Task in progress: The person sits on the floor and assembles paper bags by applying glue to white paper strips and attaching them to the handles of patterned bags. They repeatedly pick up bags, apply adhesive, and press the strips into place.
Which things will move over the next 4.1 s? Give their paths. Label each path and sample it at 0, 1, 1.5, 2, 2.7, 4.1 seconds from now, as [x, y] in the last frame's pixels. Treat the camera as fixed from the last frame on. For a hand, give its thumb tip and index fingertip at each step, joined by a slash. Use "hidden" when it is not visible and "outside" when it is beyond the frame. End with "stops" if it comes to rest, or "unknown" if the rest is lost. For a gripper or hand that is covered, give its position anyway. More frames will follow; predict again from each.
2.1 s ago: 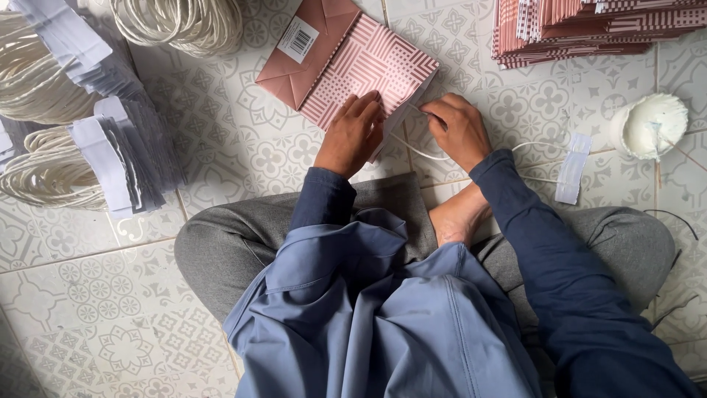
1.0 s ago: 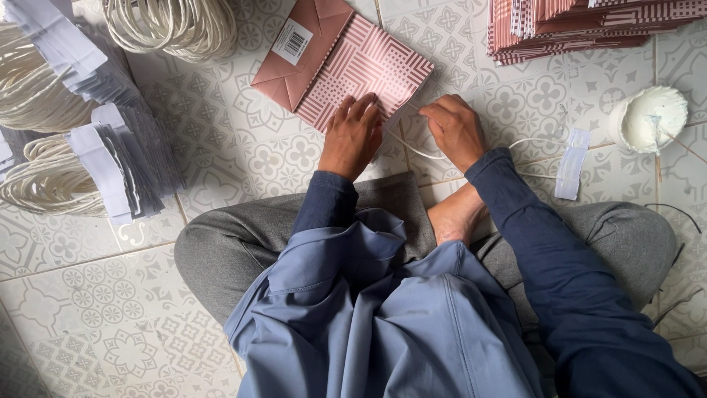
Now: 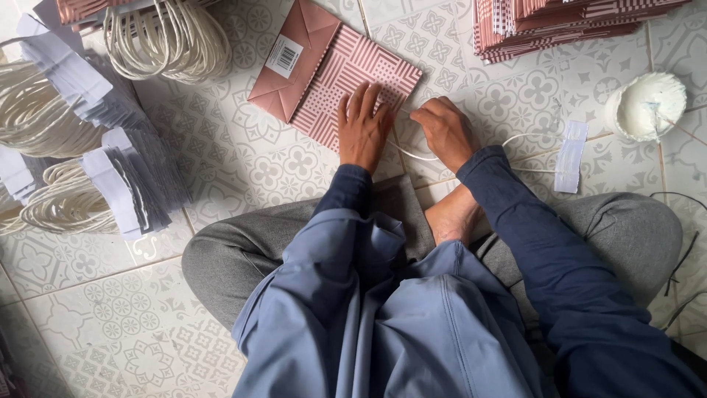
rose-gold patterned paper bag: [334, 80] [333, 71] [333, 71] [331, 78] [322, 104] [324, 82]
white cord handle with paper strip: [408, 136] [411, 136] [415, 135] [415, 135] [416, 156] [389, 120]
white cord handle with paper strip: [548, 155] [548, 155] [548, 155] [548, 155] [548, 155] [524, 104]
left hand: [393, 114]/[386, 110] [406, 109]/[413, 77] [404, 107]/[409, 74] [392, 104]/[389, 69] [298, 168]/[271, 160] [362, 136]/[359, 104]
right hand: [422, 116]/[412, 119] [423, 114]/[413, 109] [429, 95]/[427, 78] [418, 76]/[423, 30] [358, 200]/[326, 178] [542, 128]/[548, 121]

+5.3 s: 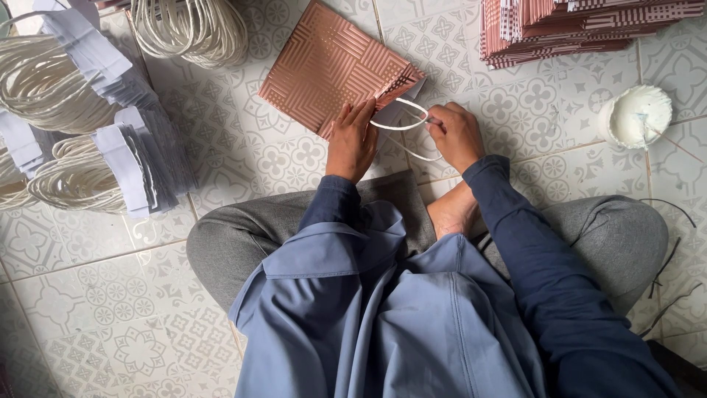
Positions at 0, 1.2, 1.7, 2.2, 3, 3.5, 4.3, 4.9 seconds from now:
white cord handle with paper strip: [398, 114] [403, 118] [416, 130] [420, 131] [420, 131] [420, 137] stops
left hand: [372, 128]/[375, 100] [375, 132]/[376, 103] [381, 141]/[378, 105] [386, 78]/[378, 46] [407, 85]/[399, 51] [406, 90]/[397, 53] [430, 64]/[426, 42] [416, 60]/[426, 44]

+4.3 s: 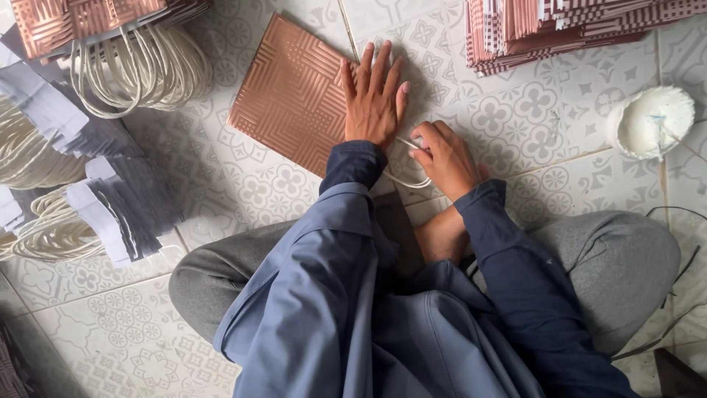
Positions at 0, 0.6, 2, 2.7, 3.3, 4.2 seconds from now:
rose-gold patterned paper bag: [312, 99] [312, 99] [322, 106] outside outside outside
white cord handle with paper strip: [404, 163] [403, 164] [400, 178] [126, 71] [103, 84] hidden
white cord handle with paper strip: [403, 165] [401, 164] [399, 179] [130, 73] [105, 87] hidden
left hand: [406, 84]/[401, 58] [383, 94]/[394, 71] [327, 162]/[289, 145] [39, 20]/[31, 14] [8, 8]/outside [537, 17]/outside
right hand: [414, 151]/[415, 140] [412, 151]/[421, 147] [401, 107]/[400, 91] outside [163, 22]/outside outside

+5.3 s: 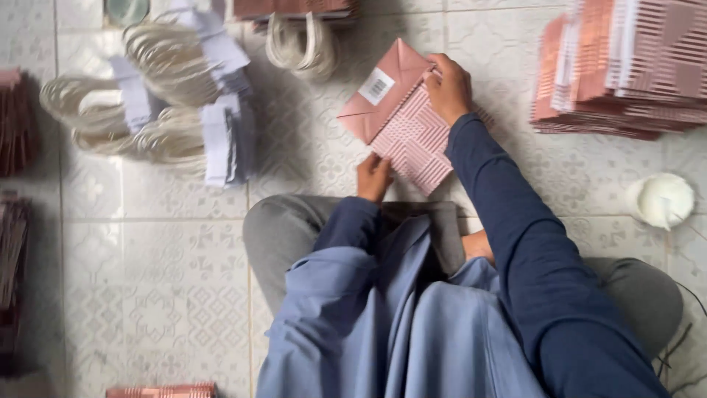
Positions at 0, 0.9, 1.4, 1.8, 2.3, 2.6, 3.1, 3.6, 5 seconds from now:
white cord handle with paper strip: hidden [193, 143] [178, 144] [179, 139] [253, 113] [499, 146] [588, 181] [552, 181] [538, 184]
white cord handle with paper strip: hidden hidden [176, 142] [177, 136] [251, 110] [501, 140] [594, 176] [557, 174] [544, 171]
thin glue brush: [667, 219] [667, 219] [667, 219] [667, 219] [667, 219] [667, 219] [667, 219] [667, 219] [703, 207]
left hand: [389, 159]/[390, 151] [150, 150]/[132, 138] [121, 153]/[113, 143] [108, 140]/[101, 132] [181, 133]/[174, 127] [444, 167]/[440, 163] [526, 184]/[520, 177] [526, 199]/[535, 180] [530, 204]/[536, 169]
right hand: [429, 74]/[427, 57] [231, 143]/[225, 116] [206, 135]/[211, 112] [218, 126]/[217, 111] [289, 120]/[293, 69] [543, 144]/[560, 117] [638, 192]/[646, 169] outside outside

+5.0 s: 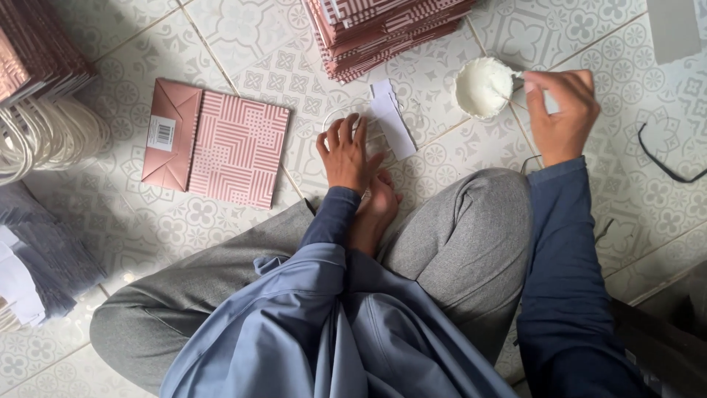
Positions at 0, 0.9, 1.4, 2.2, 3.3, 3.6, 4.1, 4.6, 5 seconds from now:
white cord handle with paper strip: [378, 132] [371, 135] [372, 133] [371, 135] [302, 163] [304, 180] stops
white cord handle with paper strip: [373, 119] [373, 119] [373, 119] [373, 119] [373, 119] [373, 119] [373, 119] [373, 119] [388, 115]
thin glue brush: [524, 77] [394, 119] [414, 143] [400, 145] [454, 84] [502, 88] [499, 91] [495, 98] [450, 81]
left hand: [382, 154]/[365, 120] [380, 156]/[370, 128] [381, 156]/[370, 125] [381, 154]/[370, 125] [318, 180]/[298, 145] [319, 199]/[305, 160] [338, 122]/[340, 122] [357, 148]/[358, 149] [389, 141]/[370, 102]
right hand: [531, 79]/[527, 76] [400, 131]/[396, 137] [428, 137]/[418, 135] [416, 152]/[409, 159] [499, 81]/[492, 76] [527, 83]/[514, 76] [515, 94]/[506, 86] [509, 94]/[507, 89] [481, 67]/[474, 67]

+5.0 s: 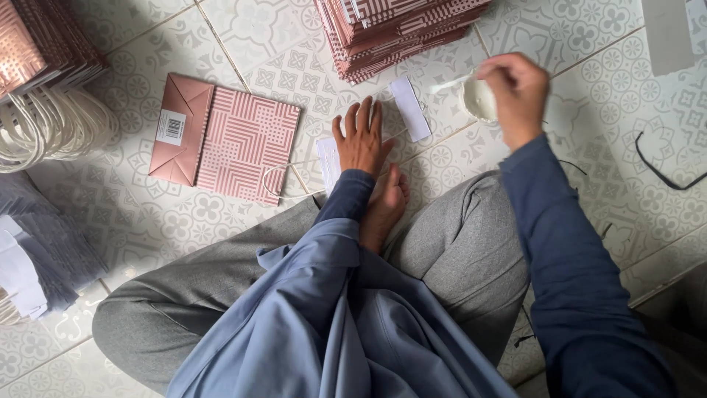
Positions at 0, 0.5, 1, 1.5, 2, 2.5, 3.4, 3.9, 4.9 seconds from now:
thin glue brush: [461, 81] [431, 110] [414, 82] [422, 96] [424, 111] [505, 102] [507, 112] [508, 111] [514, 113]
right hand: [488, 69]/[482, 69] [443, 97]/[436, 100] [415, 78]/[412, 78] [427, 86]/[420, 85] [430, 117]/[424, 121] [533, 107]/[525, 103] [504, 142]/[502, 131] [502, 141]/[510, 125] [514, 139]/[523, 136]

